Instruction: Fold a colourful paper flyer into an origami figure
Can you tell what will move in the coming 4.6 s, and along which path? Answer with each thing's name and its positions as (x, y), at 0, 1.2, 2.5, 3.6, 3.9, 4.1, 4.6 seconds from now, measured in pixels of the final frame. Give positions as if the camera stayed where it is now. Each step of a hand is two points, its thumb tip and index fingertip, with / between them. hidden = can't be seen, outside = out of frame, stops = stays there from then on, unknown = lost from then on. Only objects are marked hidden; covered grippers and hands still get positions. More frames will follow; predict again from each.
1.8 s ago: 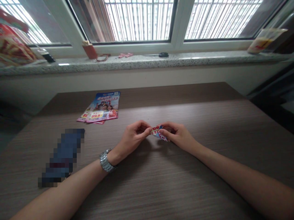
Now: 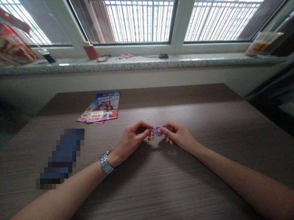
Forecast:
small folded colourful paper flyer: (155, 133) (156, 134) (156, 133) (157, 134) (158, 137) (156, 141) (155, 141)
left hand: (153, 130)/(152, 129) (153, 132)/(153, 131) (153, 130)/(151, 129) (157, 134)/(156, 130) (158, 137)/(158, 131) (158, 135)/(158, 134) (156, 132)/(152, 135)
right hand: (159, 129)/(159, 132) (160, 129)/(159, 133) (159, 129)/(159, 136) (158, 131)/(159, 138) (157, 133)/(160, 141) (156, 138)/(161, 146) (157, 136)/(157, 142)

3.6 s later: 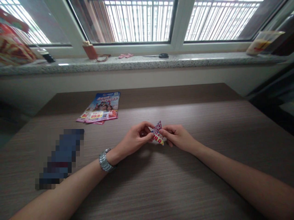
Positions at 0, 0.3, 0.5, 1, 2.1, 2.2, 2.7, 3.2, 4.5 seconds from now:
small folded colourful paper flyer: (158, 134) (158, 137) (156, 141) (156, 141) (157, 141) (158, 139) (157, 139) (155, 136) (155, 136)
left hand: (157, 134)/(156, 130) (158, 137)/(158, 131) (158, 135)/(158, 134) (156, 132)/(153, 136) (157, 135)/(155, 137) (156, 134)/(154, 135) (156, 135)/(156, 136) (154, 133)/(153, 134) (152, 131)/(153, 134)
right hand: (159, 131)/(159, 139) (158, 133)/(160, 141) (156, 139)/(161, 146) (157, 137)/(158, 142) (158, 135)/(158, 139) (159, 134)/(157, 136) (160, 135)/(159, 139) (160, 132)/(158, 135) (160, 137)/(155, 133)

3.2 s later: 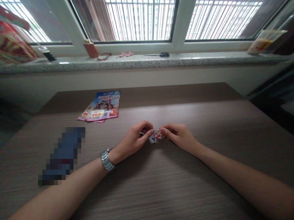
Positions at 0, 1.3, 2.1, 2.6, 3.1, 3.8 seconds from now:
small folded colourful paper flyer: (156, 134) (156, 134) (157, 130) stops
left hand: (155, 131)/(154, 133) (153, 130)/(153, 133) (154, 137)/(159, 131) (154, 138)/(159, 131) (152, 135)/(158, 130) (155, 137)/(157, 128)
right hand: (161, 131)/(158, 133) (160, 135)/(156, 132) (161, 131)/(160, 128) (161, 131)/(157, 129) (161, 131)/(157, 130) (163, 129)/(156, 126)

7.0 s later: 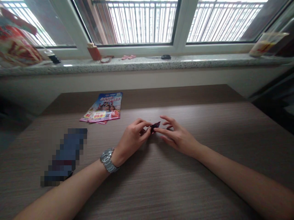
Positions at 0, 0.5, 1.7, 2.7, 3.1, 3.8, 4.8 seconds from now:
small folded colourful paper flyer: (155, 128) (154, 131) (155, 133) (156, 130) (156, 133) (156, 133) (157, 136)
left hand: (151, 129)/(154, 127) (151, 129)/(154, 128) (151, 134)/(160, 126) (158, 135)/(158, 128) (158, 133)/(157, 123) (157, 129)/(155, 130) (158, 132)/(157, 132)
right hand: (163, 137)/(155, 130) (163, 136)/(157, 133) (163, 138)/(159, 135) (163, 133)/(163, 126) (160, 133)/(160, 133) (157, 142)/(158, 135) (158, 138)/(158, 137)

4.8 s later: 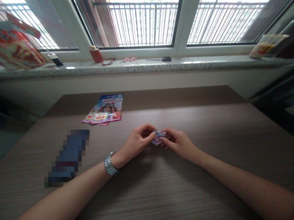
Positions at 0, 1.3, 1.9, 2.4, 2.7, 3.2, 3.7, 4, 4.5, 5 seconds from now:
small folded colourful paper flyer: (158, 137) (158, 140) (158, 142) (160, 138) (160, 140) (163, 144) (161, 138) (159, 141) (160, 141) (161, 135)
left hand: (159, 133)/(158, 134) (159, 133)/(158, 135) (159, 135)/(159, 132) (160, 136)/(160, 135) (161, 138)/(161, 137) (161, 142)/(161, 131) (160, 135)/(160, 136) stops
right hand: (159, 139)/(159, 138) (163, 135)/(161, 141) (161, 138)/(160, 143) (163, 135)/(163, 140) (162, 136)/(161, 138) (162, 136)/(162, 139) (164, 131)/(165, 134) (163, 134)/(165, 137) (163, 135)/(165, 140) (165, 131)/(167, 136)

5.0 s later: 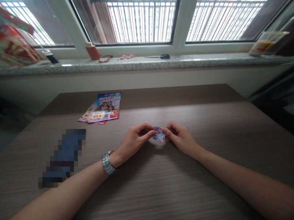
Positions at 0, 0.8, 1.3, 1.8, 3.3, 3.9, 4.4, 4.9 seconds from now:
left hand: (157, 133)/(157, 132) (158, 133)/(157, 134) (156, 131)/(153, 135) (155, 131)/(153, 136) (157, 136)/(152, 138) (157, 134)/(155, 136) (157, 135)/(156, 133) (157, 137)/(156, 136)
right hand: (163, 130)/(165, 135) (164, 127)/(166, 133) (163, 128)/(162, 132) (162, 131)/(162, 137) (160, 137)/(168, 141) (159, 138)/(162, 143) (160, 139)/(165, 143) (160, 135)/(160, 137)

